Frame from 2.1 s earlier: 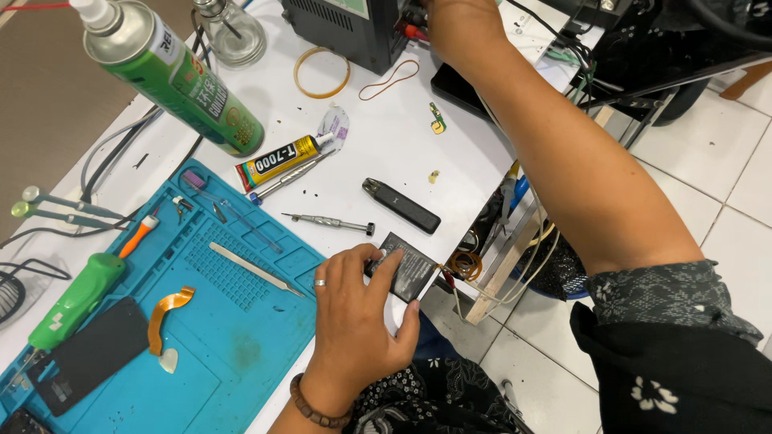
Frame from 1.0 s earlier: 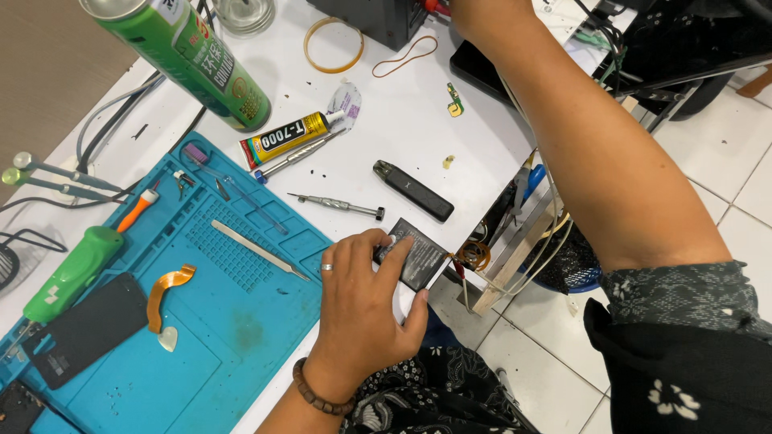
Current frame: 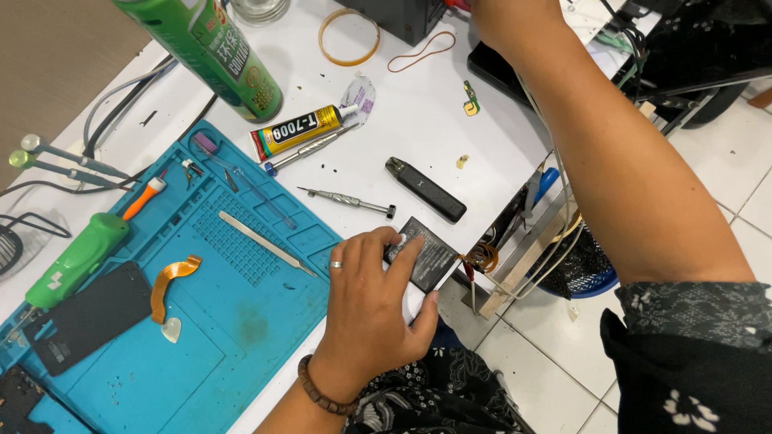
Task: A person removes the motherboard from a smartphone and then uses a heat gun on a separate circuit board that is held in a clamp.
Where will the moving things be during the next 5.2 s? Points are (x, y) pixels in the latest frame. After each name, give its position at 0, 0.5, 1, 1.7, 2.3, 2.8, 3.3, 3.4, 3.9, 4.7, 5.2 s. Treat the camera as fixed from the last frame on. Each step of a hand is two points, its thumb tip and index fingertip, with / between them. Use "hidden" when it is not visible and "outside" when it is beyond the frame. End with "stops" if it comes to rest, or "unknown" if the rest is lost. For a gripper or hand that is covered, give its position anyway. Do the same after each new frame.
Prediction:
black phone battery: (422, 253) (421, 251) (424, 252) (432, 251) (462, 247) (509, 183) (504, 172) (505, 171) (499, 170) stops
white test leads with alligator clips: (526, 280) (526, 280) (526, 280) (565, 239) (571, 222) (569, 179) (557, 156) (557, 155) (564, 158) (564, 156) (571, 166)
small yellowish scrap: (462, 162) (462, 162) (462, 162) (462, 162) (462, 162) hidden hidden hidden hidden hidden (489, 250)
left hand: (433, 297)/(420, 247) (435, 297)/(421, 246) (440, 292)/(423, 243) (449, 286)/(437, 231) (482, 283)/(470, 228) (524, 224)/(525, 155) (519, 208)/(515, 140) (520, 209)/(514, 142) (470, 171)/(481, 153) (452, 154)/(457, 159) (497, 255)/(493, 248)

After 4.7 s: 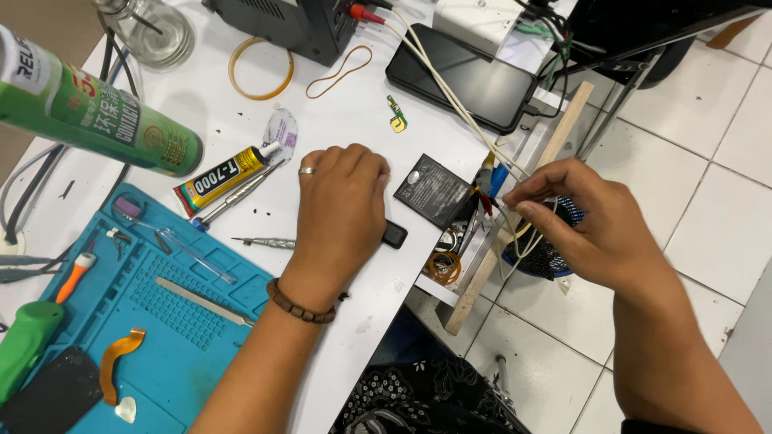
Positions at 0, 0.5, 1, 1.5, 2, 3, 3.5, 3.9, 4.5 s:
left hand: (380, 184)/(386, 188) (431, 293)/(427, 286) (426, 400)/(429, 363) outside outside outside outside outside outside
right hand: (524, 213)/(524, 200) (428, 312)/(420, 284) (532, 276)/(536, 276) (595, 238)/(607, 201) unknown

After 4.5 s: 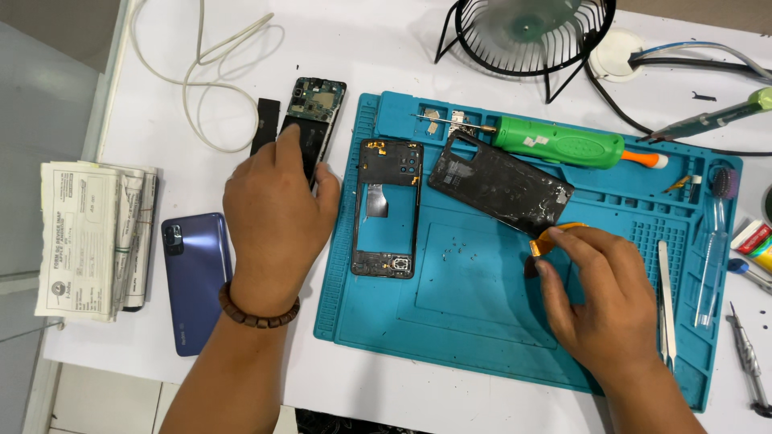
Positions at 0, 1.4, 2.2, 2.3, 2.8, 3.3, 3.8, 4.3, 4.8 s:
opened smartphone with exposed motherboard: (306, 139) (554, 296) (512, 282) (513, 280) (492, 266) (490, 274) (488, 279) (494, 281) (500, 300)
silver precision screwdriver with black cap: (748, 357) (748, 357) (748, 357) (748, 357) (748, 357) (748, 357) (748, 357) outside (770, 343)
left hand: (318, 172)/(296, 149) (521, 282)/(511, 216) (500, 285)/(504, 232) (497, 289)/(504, 230) (474, 275)/(465, 225) (476, 279)/(466, 224) (475, 283)/(459, 223) (484, 286)/(462, 226) (500, 294)/(480, 241)
right hand: (543, 269)/(557, 239) (578, 313)/(552, 258) (541, 287)/(575, 235) (545, 287)/(579, 235) outside (669, 237)/(677, 236) (761, 363)/outside outside outside

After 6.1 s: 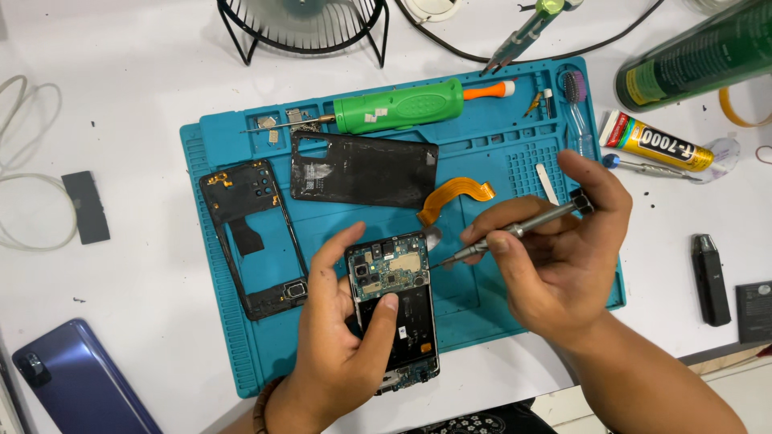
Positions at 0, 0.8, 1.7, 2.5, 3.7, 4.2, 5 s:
opened smartphone with exposed motherboard: (393, 312) (389, 317) (378, 326) (377, 320) (376, 312) (376, 305) (378, 315)
silver precision screwdriver with black cap: (511, 231) (489, 218) (482, 231) (490, 235) (473, 252) (440, 266) (444, 254)
left hand: (390, 300)/(366, 235) (393, 305)/(371, 238) (421, 317)/(369, 263) (418, 313)/(363, 251) (417, 313)/(357, 251) (409, 310)/(351, 251) (415, 319)/(354, 242)
right hand: (500, 238)/(564, 174) (479, 223)/(506, 156) (473, 240)/(491, 175) (484, 239)/(511, 176) (459, 270)/(450, 228) (418, 284)/(420, 265) (424, 277)/(430, 280)

